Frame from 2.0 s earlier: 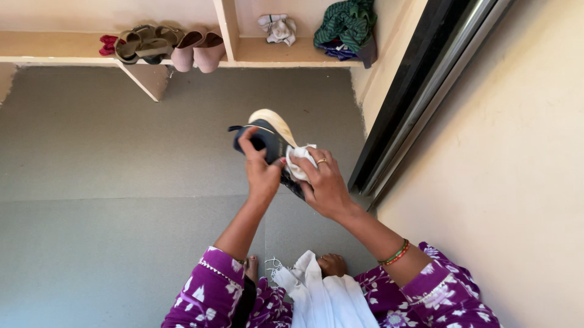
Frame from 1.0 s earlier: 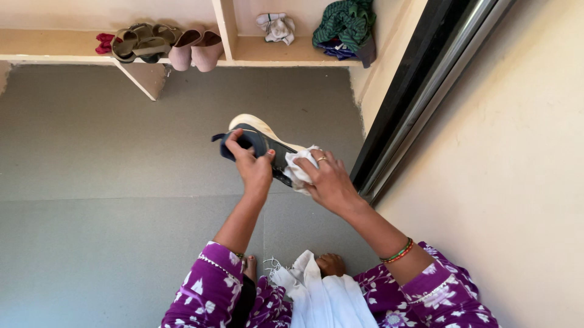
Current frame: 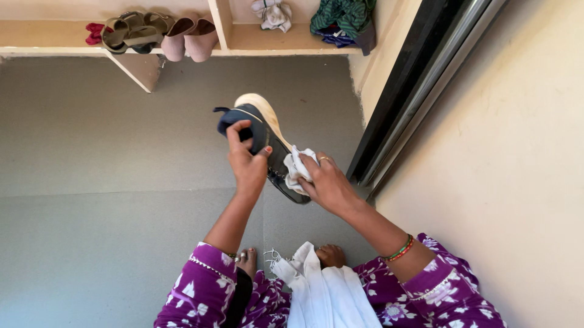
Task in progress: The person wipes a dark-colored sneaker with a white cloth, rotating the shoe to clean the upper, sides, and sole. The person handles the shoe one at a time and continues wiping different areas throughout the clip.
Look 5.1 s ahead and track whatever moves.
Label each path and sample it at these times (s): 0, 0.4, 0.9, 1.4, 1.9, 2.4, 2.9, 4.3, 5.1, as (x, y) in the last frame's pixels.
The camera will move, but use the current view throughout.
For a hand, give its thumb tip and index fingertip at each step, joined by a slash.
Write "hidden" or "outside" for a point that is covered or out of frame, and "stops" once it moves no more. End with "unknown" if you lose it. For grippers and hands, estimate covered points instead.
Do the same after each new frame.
dark navy sneaker: (269, 146) (272, 153) (281, 145) (288, 180) (280, 147) (293, 177) (291, 179) (273, 158) (296, 134)
white wiping cloth: (299, 169) (320, 168) (298, 160) (321, 153) (294, 160) (318, 157) (306, 154) (343, 151) (352, 140)
left hand: (267, 146)/(248, 124) (268, 148)/(243, 135) (259, 130)/(284, 134) (290, 147)/(287, 164) (259, 136)/(282, 159) (258, 147)/(282, 164) (261, 149)/(279, 166) (178, 142)/(211, 146) (248, 143)/(271, 135)
right hand: (300, 183)/(301, 155) (324, 178)/(317, 158) (304, 172)/(294, 148) (331, 147)/(329, 126) (290, 179)/(278, 174) (318, 154)/(317, 150) (313, 161)/(307, 154) (346, 139)/(340, 137) (358, 135)/(353, 135)

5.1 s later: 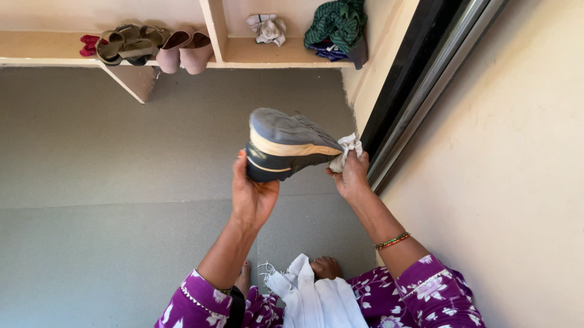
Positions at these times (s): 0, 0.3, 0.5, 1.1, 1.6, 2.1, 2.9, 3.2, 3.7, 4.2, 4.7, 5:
dark navy sneaker: (290, 146) (308, 163) (301, 156) (304, 181) (274, 159) (273, 168) (251, 156) (280, 169) (256, 156) (270, 165) (265, 156) (255, 155)
white wiping cloth: (346, 151) (333, 163) (323, 171) (316, 146) (287, 174) (303, 159) (295, 185) (298, 165) (292, 188) (306, 166) (296, 178) (294, 184)
left hand: (243, 155)/(266, 147) (299, 175)/(308, 171) (289, 166)/(303, 170) (298, 165)/(308, 182) (237, 145)/(261, 147) (237, 149)/(262, 152) (199, 149)/(222, 142) (256, 157)/(274, 158) (208, 151)/(226, 143) (230, 155)/(248, 151) (221, 155)/(246, 146) (206, 154)/(230, 142)
right hand: (351, 146)/(346, 146) (325, 154)/(317, 152) (324, 156)/(319, 156) (317, 160)/(318, 140) (294, 194)/(277, 171) (301, 174)/(297, 155) (301, 195)/(289, 183) (300, 184)/(288, 167) (303, 201)/(287, 191) (307, 181)/(300, 164) (304, 195)/(285, 177) (304, 197)/(286, 187)

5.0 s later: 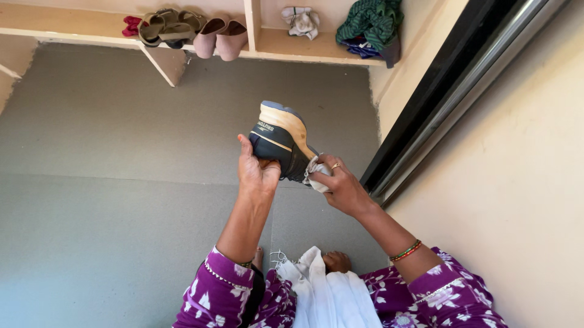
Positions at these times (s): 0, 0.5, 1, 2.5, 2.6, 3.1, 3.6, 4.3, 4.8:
dark navy sneaker: (283, 143) (301, 162) (315, 187) (297, 178) (303, 175) (331, 150) (324, 161) (329, 163) (332, 162)
white wiping cloth: (318, 175) (345, 155) (324, 166) (355, 151) (368, 143) (414, 130) (404, 134) (344, 136) (318, 154)
left hand: (237, 137)/(260, 129) (282, 141)/(296, 152) (301, 146)/(311, 179) (239, 146)/(258, 151) (248, 140)/(258, 149) (270, 140)/(273, 132) (298, 186)/(282, 135) (317, 183)/(307, 133) (314, 181)/(307, 134)
right hand: (327, 188)/(310, 176) (345, 164)/(345, 142) (324, 181)/(326, 157) (347, 151)/(346, 142) (357, 147)/(361, 132) (402, 132)/(414, 119) (398, 133)/(408, 118) (352, 148)/(347, 141) (327, 170)/(320, 145)

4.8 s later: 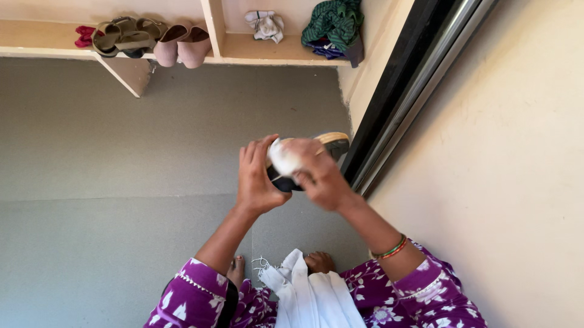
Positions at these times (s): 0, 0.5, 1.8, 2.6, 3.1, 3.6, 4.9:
dark navy sneaker: (301, 164) (300, 150) (296, 153) (294, 142) (300, 155) (342, 159) (300, 147)
white wiping cloth: (286, 158) (352, 117) (308, 142) (312, 146) (365, 125) (300, 162) (369, 113)
left hand: (285, 185)/(274, 138) (278, 177)/(259, 128) (279, 178)/(258, 129) (271, 174)/(246, 124) (277, 180)/(260, 130) (300, 187)/(291, 145) (268, 178)/(249, 128)
right hand: (296, 172)/(286, 148) (351, 134)/(345, 115) (314, 155)/(309, 143) (316, 158)/(308, 152) (368, 129)/(366, 116) (291, 188)/(286, 165) (359, 126)/(360, 107)

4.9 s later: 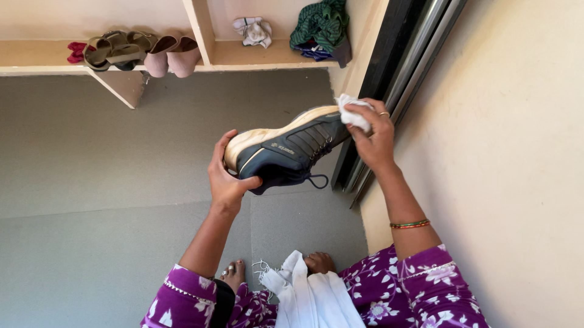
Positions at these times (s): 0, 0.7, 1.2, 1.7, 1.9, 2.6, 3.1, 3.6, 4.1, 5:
dark navy sneaker: (287, 149) (299, 135) (269, 135) (300, 145) (283, 145) (276, 136) (290, 141) (274, 129) (298, 142) (302, 156)
white wiping cloth: (354, 113) (327, 128) (289, 175) (342, 117) (304, 139) (289, 168) (316, 128) (281, 175) (348, 116) (367, 118)
left hand: (257, 182)/(237, 134) (278, 172)/(288, 165) (253, 158)/(273, 155) (275, 170)/(293, 169) (262, 164)/(279, 162) (256, 160)/(283, 158) (264, 162)/(291, 164) (253, 156)/(277, 153) (263, 169)/(279, 170) (255, 182)/(263, 169)
right hand: (346, 126)/(345, 108) (317, 146)/(325, 120) (299, 184)/(281, 163) (342, 133)/(347, 103) (310, 161)/(304, 130) (297, 177)/(288, 176) (312, 152)/(310, 131) (281, 189)/(273, 188) (345, 113)/(353, 97) (363, 110)/(366, 99)

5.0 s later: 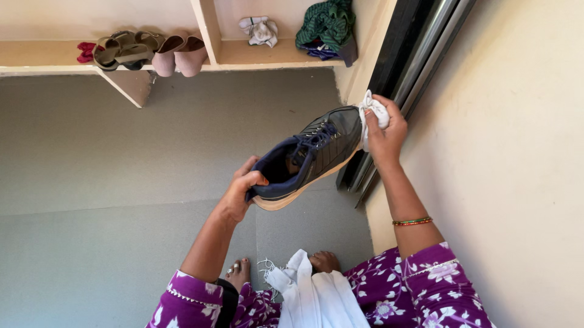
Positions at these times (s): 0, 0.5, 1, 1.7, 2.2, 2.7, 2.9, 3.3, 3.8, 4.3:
dark navy sneaker: (308, 155) (297, 147) (298, 169) (298, 156) (294, 146) (294, 149) (281, 144) (287, 148) (279, 143) (303, 149)
white wiping cloth: (373, 117) (325, 133) (328, 128) (332, 127) (327, 150) (306, 152) (280, 178) (313, 139) (297, 169) (355, 120)
left hand: (262, 181)/(269, 168) (265, 170)/(267, 163) (270, 186)/(272, 161) (264, 171)/(267, 165) (258, 164)/(261, 161) (265, 166)/(283, 168) (257, 158)/(281, 160) (265, 163)/(292, 165) (257, 161)/(282, 162) (264, 170)/(278, 171)
right hand: (370, 109)/(373, 98) (323, 141)/(324, 123) (323, 135)/(324, 120) (325, 141)/(331, 118) (338, 150)/(325, 146) (300, 164)/(299, 145) (281, 193)/(269, 180) (312, 145)/(305, 131) (288, 174)/(285, 161) (349, 114)/(351, 107)

